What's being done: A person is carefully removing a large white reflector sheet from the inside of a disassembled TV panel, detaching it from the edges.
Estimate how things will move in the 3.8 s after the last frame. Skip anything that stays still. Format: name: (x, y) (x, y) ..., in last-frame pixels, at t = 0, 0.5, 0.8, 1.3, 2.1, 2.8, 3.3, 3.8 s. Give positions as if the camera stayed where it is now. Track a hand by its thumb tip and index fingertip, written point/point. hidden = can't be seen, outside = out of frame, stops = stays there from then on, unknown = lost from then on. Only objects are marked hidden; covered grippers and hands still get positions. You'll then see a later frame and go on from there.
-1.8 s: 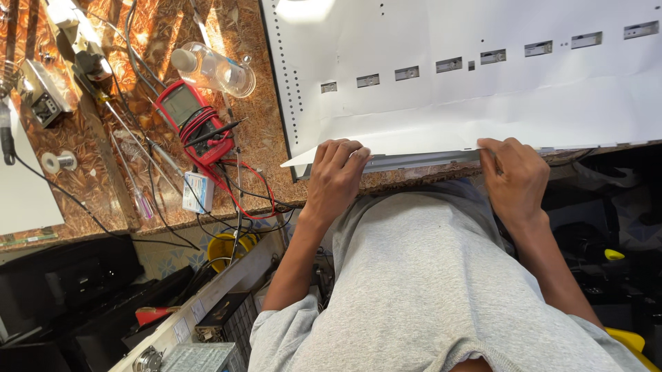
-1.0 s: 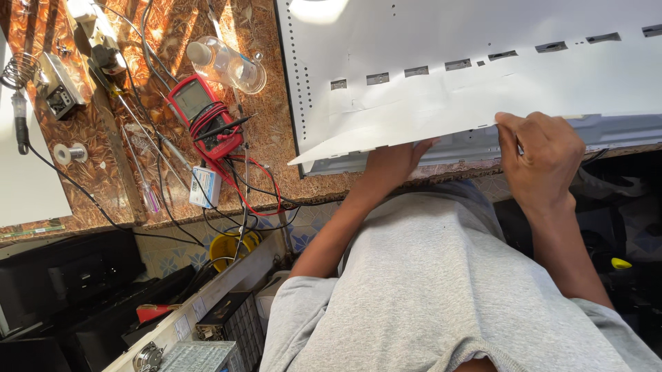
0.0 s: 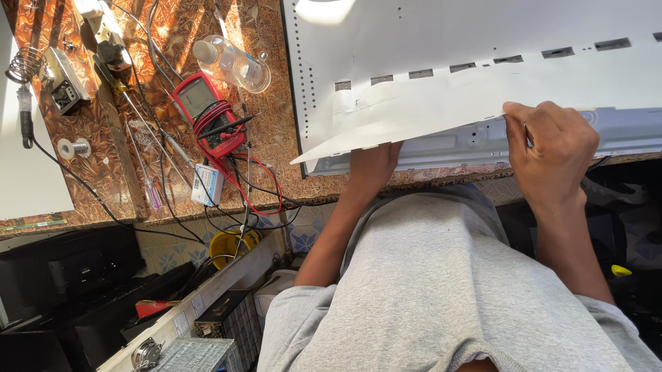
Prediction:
left hand: (400, 146)/(388, 162) (396, 169)/(382, 170) (366, 129)/(376, 121) (347, 96)/(346, 84) (344, 95)/(345, 86) (348, 95)/(349, 88) stops
right hand: (508, 110)/(508, 115) (504, 127)/(505, 128) (494, 167)/(489, 161) (468, 161)/(470, 157) (421, 84)/(422, 77) (449, 78)/(455, 60) (523, 61)/(529, 60) outside

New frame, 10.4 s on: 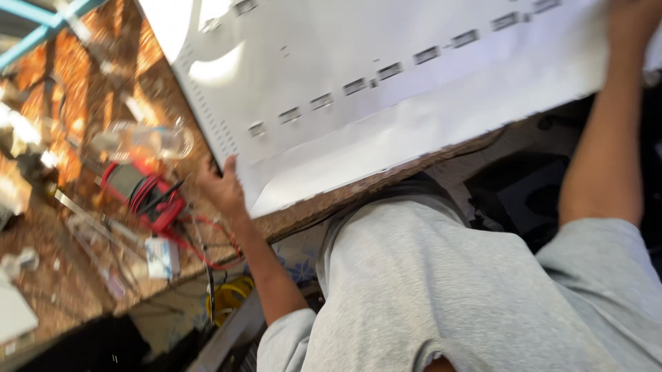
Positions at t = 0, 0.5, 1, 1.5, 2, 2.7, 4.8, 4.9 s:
left hand: (233, 161)/(219, 158) (235, 165)/(211, 165) (258, 160)/(244, 150) (282, 159)/(277, 149) (347, 224)/(344, 216) (339, 187)/(335, 208) (285, 171)/(295, 153) (292, 165)/(298, 145)

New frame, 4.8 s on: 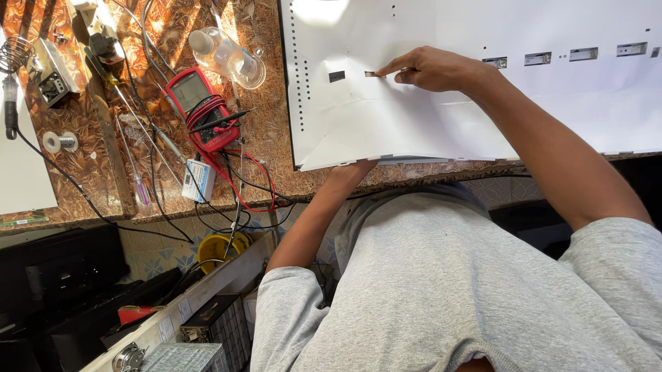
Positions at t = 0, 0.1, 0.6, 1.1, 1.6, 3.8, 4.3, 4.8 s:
large white reflector sheet: (492, 49) (494, 47) (496, 48) (496, 48) (496, 39) (487, 38) (495, 20) (510, 4)
left hand: (352, 132)/(369, 118) (364, 128)/(375, 111) (401, 120)/(397, 101) (389, 124)/(387, 125) (390, 111)/(380, 126) (392, 113)/(382, 87) (366, 119)/(362, 109) (371, 131)/(368, 110)
right hand: (402, 82)/(378, 81) (402, 83)/(378, 80) (429, 167)/(423, 131) (498, 98)/(495, 104) (522, 63)/(508, 67) outside/(646, 33) outside/(653, 42) (606, 43)/(601, 49)

